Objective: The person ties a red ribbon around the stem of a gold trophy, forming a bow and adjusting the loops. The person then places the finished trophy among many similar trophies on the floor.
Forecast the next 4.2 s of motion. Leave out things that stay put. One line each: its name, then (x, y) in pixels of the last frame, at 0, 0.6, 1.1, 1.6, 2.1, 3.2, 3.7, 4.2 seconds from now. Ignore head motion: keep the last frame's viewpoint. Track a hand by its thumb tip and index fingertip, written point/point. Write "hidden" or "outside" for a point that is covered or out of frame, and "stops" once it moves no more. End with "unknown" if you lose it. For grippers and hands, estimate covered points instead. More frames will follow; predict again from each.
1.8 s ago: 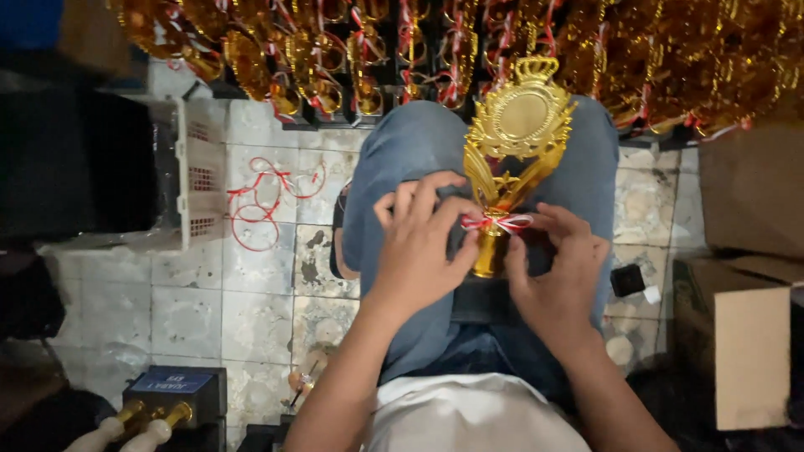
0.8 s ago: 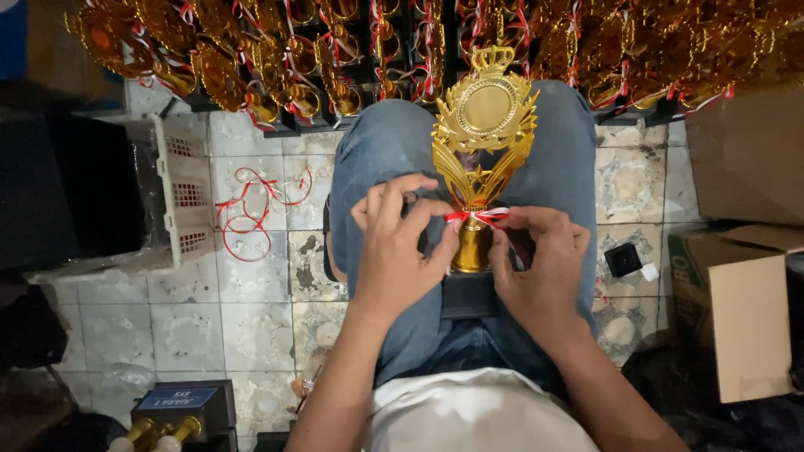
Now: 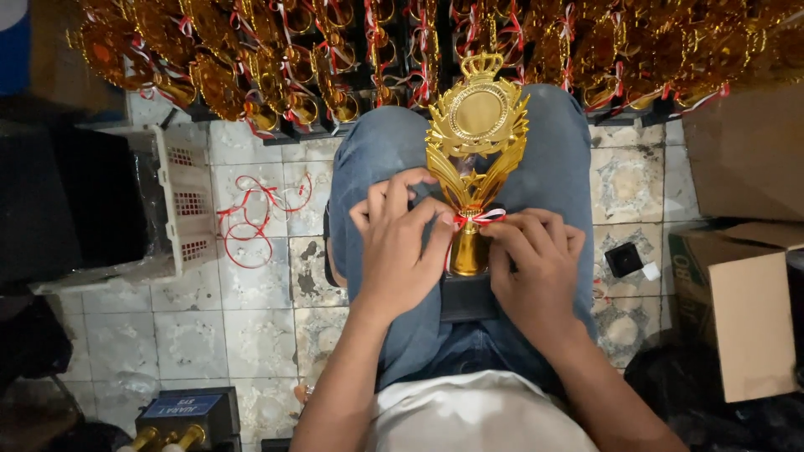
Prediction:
left hand: (450, 215)/(449, 230) (452, 216)/(441, 237) (468, 223)/(443, 234) (472, 220)/(444, 234) (466, 216)/(442, 234) (439, 207)/(437, 237) (462, 211)/(442, 231) (459, 220)/(441, 229)
right hand: (498, 231)/(481, 229) (504, 229)/(490, 232) (491, 230)/(485, 227) (496, 227)/(491, 220) (512, 234)/(500, 225) (439, 256)/(431, 239) (446, 254)/(438, 265) (456, 259)/(441, 267)

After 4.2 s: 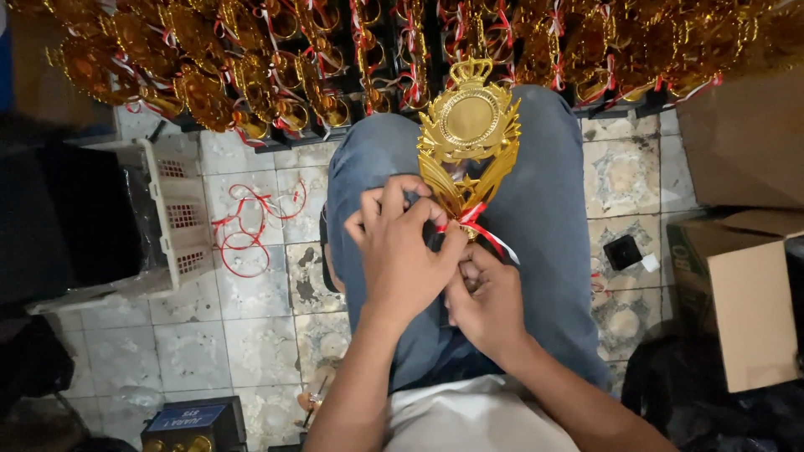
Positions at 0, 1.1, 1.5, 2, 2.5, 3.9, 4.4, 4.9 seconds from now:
left hand: (453, 230)/(435, 239) (462, 235)/(450, 235) (456, 221)/(447, 233) (453, 214)/(441, 234) (444, 219)/(434, 237) (455, 251)/(451, 252) (440, 230)/(438, 222) (460, 234)/(447, 235)
right hand: (452, 267)/(437, 277) (481, 231)/(483, 206) (494, 220)/(486, 214) (490, 222)/(484, 221) (489, 221)/(489, 227) (480, 238)/(503, 214) stops

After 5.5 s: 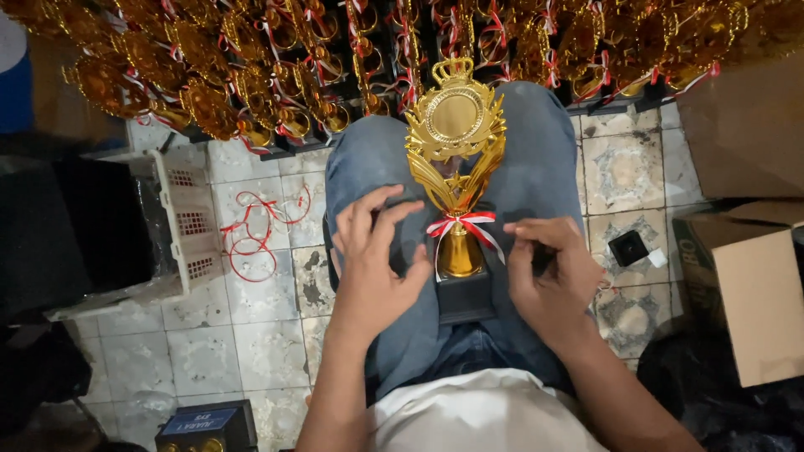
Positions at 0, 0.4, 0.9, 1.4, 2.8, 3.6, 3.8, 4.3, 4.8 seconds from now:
left hand: (421, 246)/(423, 207) (428, 228)/(433, 218) (441, 222)/(429, 229) (449, 223)/(449, 214) (459, 229)/(461, 222) (458, 223)/(459, 214) (420, 221)/(442, 207) (435, 224)/(453, 214) (432, 219)/(457, 221)
right hand: (522, 231)/(517, 233) (484, 233)/(497, 231) (500, 238)/(490, 238) (477, 232)/(461, 212) (475, 232)/(467, 225) (479, 234)/(470, 227) (481, 247)/(483, 234) (440, 232)/(452, 230) (460, 245)/(459, 239)

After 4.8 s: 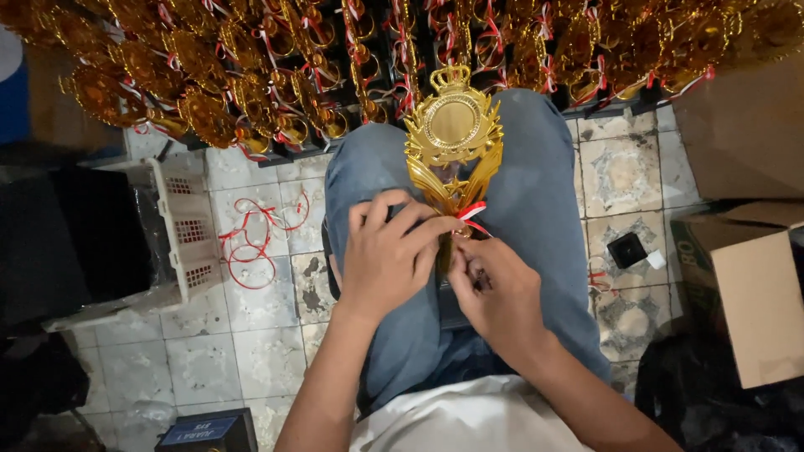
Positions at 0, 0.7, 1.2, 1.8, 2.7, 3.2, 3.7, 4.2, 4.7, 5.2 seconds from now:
gold crown-topped trophy with black base: (455, 197) (455, 196) (455, 198) (455, 197) (455, 197) (453, 200) (450, 198) (443, 209) stops
red and white ribbon: (464, 218) (461, 215) (456, 224) (456, 221) (456, 223) (454, 225) (454, 222) (449, 226) stops
left hand: (432, 227)/(457, 229) (435, 225)/(455, 226) (430, 236)/(434, 207) (440, 220)/(440, 195) (431, 231)/(423, 208) (434, 247)/(427, 243) (444, 248)/(437, 251) (420, 257)/(420, 257) (438, 279)/(438, 261) (380, 286)/(397, 289)
right hand: (461, 252)/(460, 246) (464, 253)/(457, 252) (490, 217)/(482, 195) (479, 216)/(483, 209) (497, 217)/(491, 202) (472, 240)/(471, 232) (478, 234)/(476, 231) (517, 225)/(503, 227) (510, 246)/(497, 246) (503, 213)/(509, 209)

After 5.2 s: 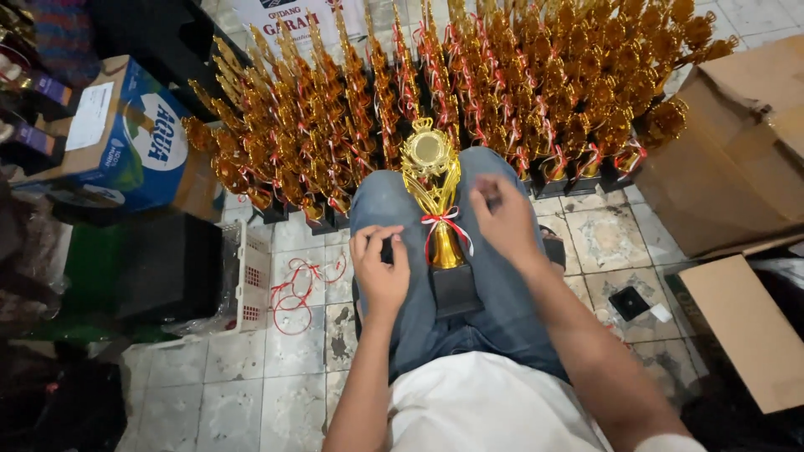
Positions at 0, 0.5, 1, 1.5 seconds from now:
gold crown-topped trophy with black base: (440, 216) (429, 194) (435, 113) (470, 281)
red and white ribbon: (441, 220) (430, 195) (437, 115) (475, 283)
left hand: (392, 236)/(402, 235) (370, 246)/(373, 238) (341, 282)/(331, 277) (408, 288)/(405, 278)
right hand: (471, 192)/(475, 191) (410, 119)/(409, 117) outside (595, 142)/(570, 137)

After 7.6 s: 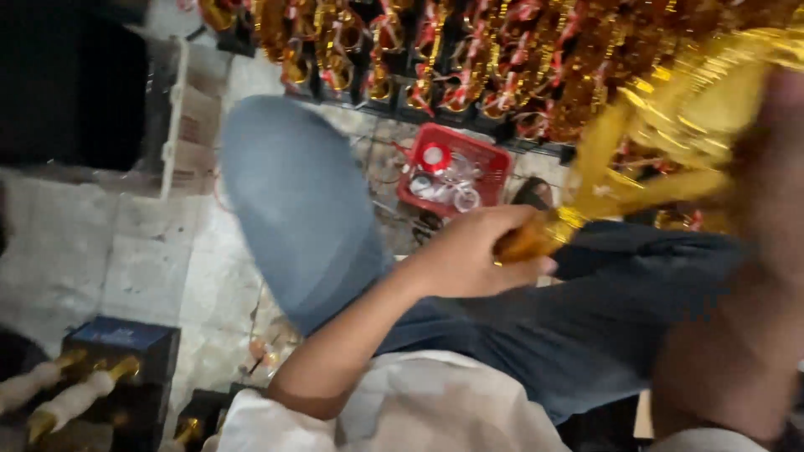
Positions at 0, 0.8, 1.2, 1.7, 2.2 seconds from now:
gold crown-topped trophy with black base: (603, 188) (601, 140) (618, 149) (550, 183) (560, 219)
left hand: (555, 272)/(546, 234) (554, 203)/(557, 174) (553, 229)/(564, 154) (546, 188)/(547, 127) (545, 167)/(556, 151)

